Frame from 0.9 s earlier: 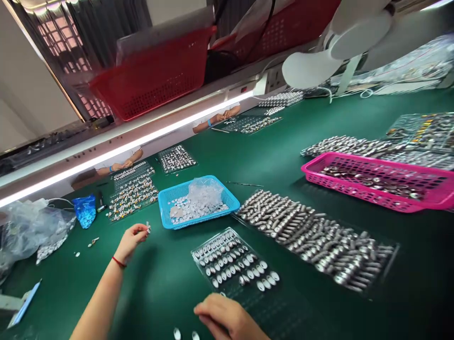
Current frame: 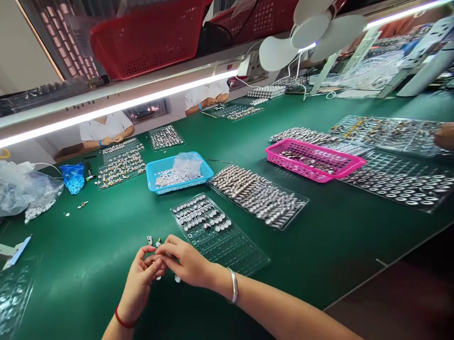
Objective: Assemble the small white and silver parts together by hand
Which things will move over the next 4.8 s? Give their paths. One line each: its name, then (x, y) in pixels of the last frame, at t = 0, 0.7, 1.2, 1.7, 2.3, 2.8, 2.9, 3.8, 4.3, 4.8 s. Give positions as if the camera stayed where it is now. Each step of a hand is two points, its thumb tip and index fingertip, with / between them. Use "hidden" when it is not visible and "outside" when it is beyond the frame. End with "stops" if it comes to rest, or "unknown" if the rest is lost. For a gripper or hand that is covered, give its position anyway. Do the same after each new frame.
white earbud part with gold tip: hidden (162, 260) (165, 259) (166, 259) (167, 262) (167, 262) (167, 262) (166, 261) (172, 246) (172, 245)
left hand: (160, 259)/(154, 252) (160, 264)/(155, 262) (159, 269)/(156, 264) (160, 267)/(154, 260) (158, 267)/(156, 259) (159, 268)/(156, 258) (159, 268)/(156, 258) (150, 261)/(148, 256) (146, 240)/(150, 241) (167, 262)/(171, 260)
right hand: (163, 259)/(155, 257) (166, 264)/(163, 263) (165, 263)/(166, 264) (167, 262)/(168, 264) (166, 264)/(167, 267) (167, 265)/(169, 268) (166, 265)/(169, 268) (162, 265)/(168, 266) (168, 249)/(173, 250) (170, 249)/(175, 250)

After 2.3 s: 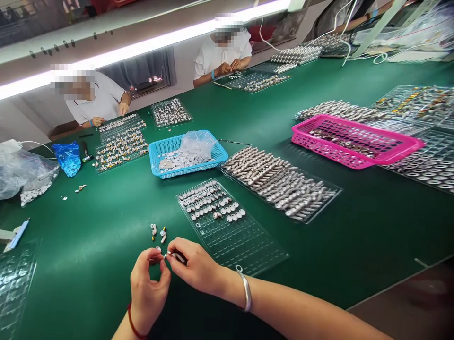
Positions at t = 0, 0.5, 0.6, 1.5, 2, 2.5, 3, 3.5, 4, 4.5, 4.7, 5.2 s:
white earbud part with gold tip: (171, 255) (171, 255) (171, 255) (171, 257) (177, 239) (177, 237) (177, 241) (176, 250) stops
round white and silver cap: hidden hidden hidden hidden (173, 254) (171, 251) (169, 248) (167, 246) (166, 247) (164, 245) (163, 245) (159, 248)
left hand: (162, 261)/(159, 253) (162, 261)/(159, 252) (162, 261)/(158, 252) (152, 255)/(150, 249) (147, 230)/(151, 230) (170, 252)/(175, 250) (171, 253)/(171, 243) (169, 252)/(167, 244) (167, 252)/(167, 245) (167, 249)/(166, 242) (167, 248)/(166, 241) (165, 250)/(161, 246)
right hand: (170, 258)/(171, 261) (171, 259)/(173, 262) (170, 259)/(173, 262) (167, 263)/(172, 261) (173, 244)/(178, 243) (175, 242)/(179, 242) (173, 245)/(177, 248) (179, 254)/(174, 253) (179, 257)/(175, 259) stops

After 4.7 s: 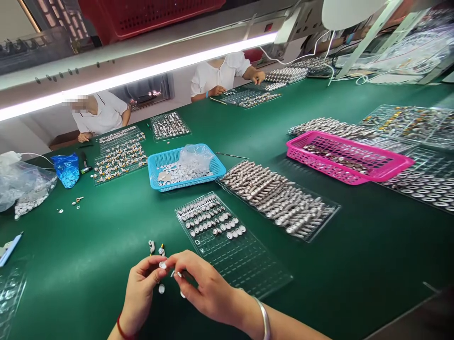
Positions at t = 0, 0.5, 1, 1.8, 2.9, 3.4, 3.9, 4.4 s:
white earbud part with gold tip: (176, 274) (177, 276) (178, 278) (179, 271) (180, 286) (181, 279) stops
round white and silver cap: (162, 265) (158, 270) (154, 273) (156, 272) (156, 274) (156, 277) (156, 276) (155, 270)
left hand: (166, 269)/(165, 261) (164, 272)/(160, 266) (159, 275)/(158, 271) (158, 276)/(158, 274) (160, 281)/(160, 279) (160, 282)/(157, 277) (160, 282)/(159, 277) (157, 283)/(161, 278)
right hand: (179, 278)/(177, 281) (176, 280)/(175, 282) (176, 282)/(180, 285) (178, 274)/(181, 278) (178, 290)/(181, 293) (179, 282)/(180, 286) stops

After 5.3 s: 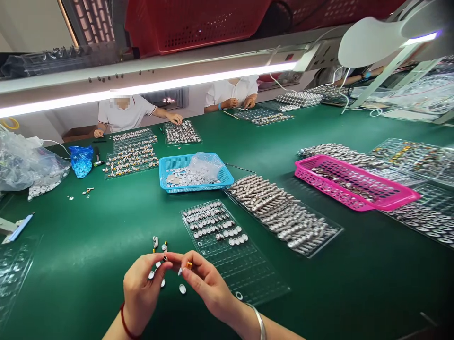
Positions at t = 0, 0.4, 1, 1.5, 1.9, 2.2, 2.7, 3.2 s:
white earbud part with gold tip: (185, 268) (185, 271) (179, 283) (189, 260) (187, 257) (185, 261) stops
round white and silver cap: (165, 259) (168, 259) (165, 262) (170, 259) (175, 262) stops
left hand: (166, 265)/(166, 260) (168, 260)/(168, 253) (168, 263)/(165, 259) (172, 263)/(168, 253) (177, 268)/(172, 258) (180, 270)/(176, 262) stops
right hand: (183, 271)/(184, 275) (187, 274)/(185, 276) (182, 287)/(180, 286) (190, 265)/(186, 265) (184, 261)/(189, 263) (182, 262)/(186, 265) stops

